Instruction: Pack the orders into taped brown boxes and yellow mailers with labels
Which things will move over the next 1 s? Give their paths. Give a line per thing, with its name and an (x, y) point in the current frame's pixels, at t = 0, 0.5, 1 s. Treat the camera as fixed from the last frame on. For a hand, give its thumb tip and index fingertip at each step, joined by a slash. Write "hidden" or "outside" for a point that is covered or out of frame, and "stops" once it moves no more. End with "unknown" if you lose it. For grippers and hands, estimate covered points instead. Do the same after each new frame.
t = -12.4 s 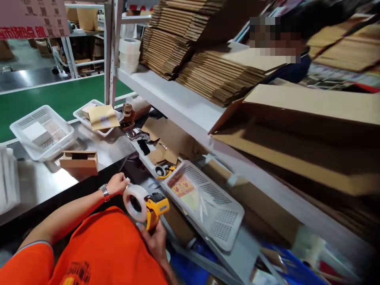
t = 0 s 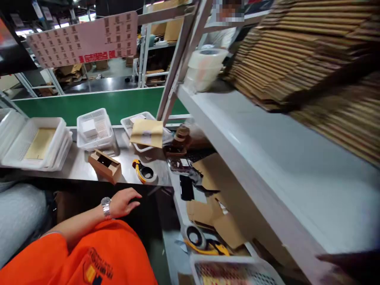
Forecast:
left hand: (138, 204)/(141, 199) (104, 161)/(101, 152) (104, 158)/(102, 152)

